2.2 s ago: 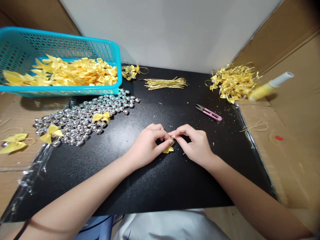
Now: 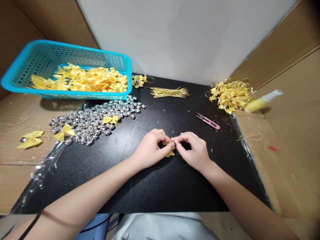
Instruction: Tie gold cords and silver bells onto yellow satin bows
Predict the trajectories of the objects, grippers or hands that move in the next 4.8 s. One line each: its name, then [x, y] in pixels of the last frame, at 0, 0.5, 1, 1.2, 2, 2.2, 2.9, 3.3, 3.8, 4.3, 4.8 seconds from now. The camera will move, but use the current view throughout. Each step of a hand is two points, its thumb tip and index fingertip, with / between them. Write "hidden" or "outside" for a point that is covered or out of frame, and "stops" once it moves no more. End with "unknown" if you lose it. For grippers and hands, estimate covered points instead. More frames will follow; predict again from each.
yellow satin bow with gold cord and silver bell: [170, 151] [170, 151] [170, 151] [170, 151] [171, 150] [171, 150] [173, 149] stops

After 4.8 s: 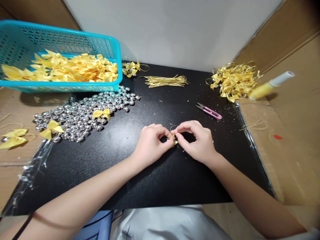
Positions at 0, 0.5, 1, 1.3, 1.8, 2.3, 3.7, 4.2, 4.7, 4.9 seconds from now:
left hand: [172, 138]/[171, 142] [172, 138]/[172, 142] [172, 138]/[171, 142] [173, 139]/[171, 143] [173, 139]/[172, 143] [174, 140]/[172, 141] [171, 133]/[173, 131] [170, 135]/[172, 136] [170, 126]/[172, 126] [172, 128]/[174, 128]

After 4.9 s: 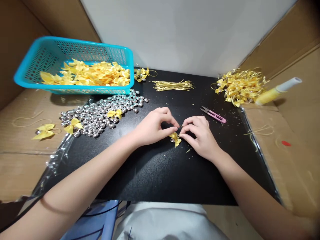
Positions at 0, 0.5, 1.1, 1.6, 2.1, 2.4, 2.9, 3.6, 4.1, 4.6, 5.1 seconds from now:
yellow satin bow with gold cord and silver bell: [175, 139] [176, 139] [175, 139] [175, 141] [175, 141] [174, 142] [175, 142] [173, 142] [169, 140] stops
left hand: [177, 129]/[179, 129] [178, 135]/[179, 137] [179, 141]/[177, 138] [180, 136]/[178, 138] [178, 137]/[174, 138] [180, 134]/[174, 136] [180, 138]/[177, 137] [177, 138]/[175, 139] stops

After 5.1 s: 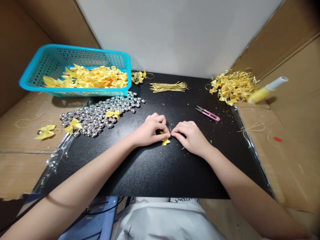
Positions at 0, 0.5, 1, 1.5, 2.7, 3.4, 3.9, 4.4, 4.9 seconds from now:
yellow satin bow with gold cord and silver bell: [165, 139] [165, 140] [165, 141] [165, 140] [168, 139] [170, 131] stops
pink thread snips: [208, 113] [208, 113] [208, 113] [208, 113] [207, 113] [209, 114] [204, 115] [200, 112] [200, 112]
left hand: [171, 136]/[168, 138] [170, 137]/[167, 139] [170, 137]/[167, 139] [170, 137]/[167, 139] [169, 133]/[167, 137] [170, 125]/[170, 130] [170, 125]/[170, 130] [170, 126]/[169, 131] [170, 131]/[170, 133]
right hand: [173, 133]/[173, 137] [174, 132]/[174, 137] [176, 132]/[175, 136] [177, 132]/[177, 137] [203, 116]/[205, 114] [209, 117]/[213, 117] [206, 118]/[209, 118] [173, 126]/[174, 130] [174, 125]/[180, 132]

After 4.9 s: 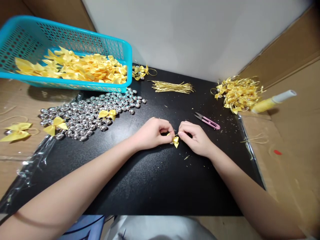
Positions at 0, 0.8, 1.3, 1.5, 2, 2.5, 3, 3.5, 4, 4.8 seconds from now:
yellow satin bow with gold cord and silver bell: [174, 140] [174, 139] [175, 140] [177, 142] [177, 134] [175, 137] [179, 144] [182, 145] [179, 142] [178, 142]
pink thread snips: [207, 121] [207, 121] [207, 121] [207, 121] [208, 121] [206, 118] [200, 143] [201, 143] [197, 140] [194, 140]
left hand: [172, 137]/[172, 140] [173, 137]/[173, 140] [175, 138]/[174, 140] [179, 137]/[176, 140] [177, 130]/[176, 135] [179, 133]/[176, 139] [182, 138]/[180, 144] [183, 139]/[182, 144] [182, 133]/[177, 140] [181, 133]/[177, 139]
right hand: [177, 132]/[183, 141] [180, 133]/[186, 142] [180, 133]/[186, 142] [178, 132]/[181, 140] [206, 125]/[212, 124] [210, 123]/[205, 121] [197, 142]/[201, 148] [198, 143]/[202, 147] [193, 140]/[198, 144] [190, 140]/[194, 144]

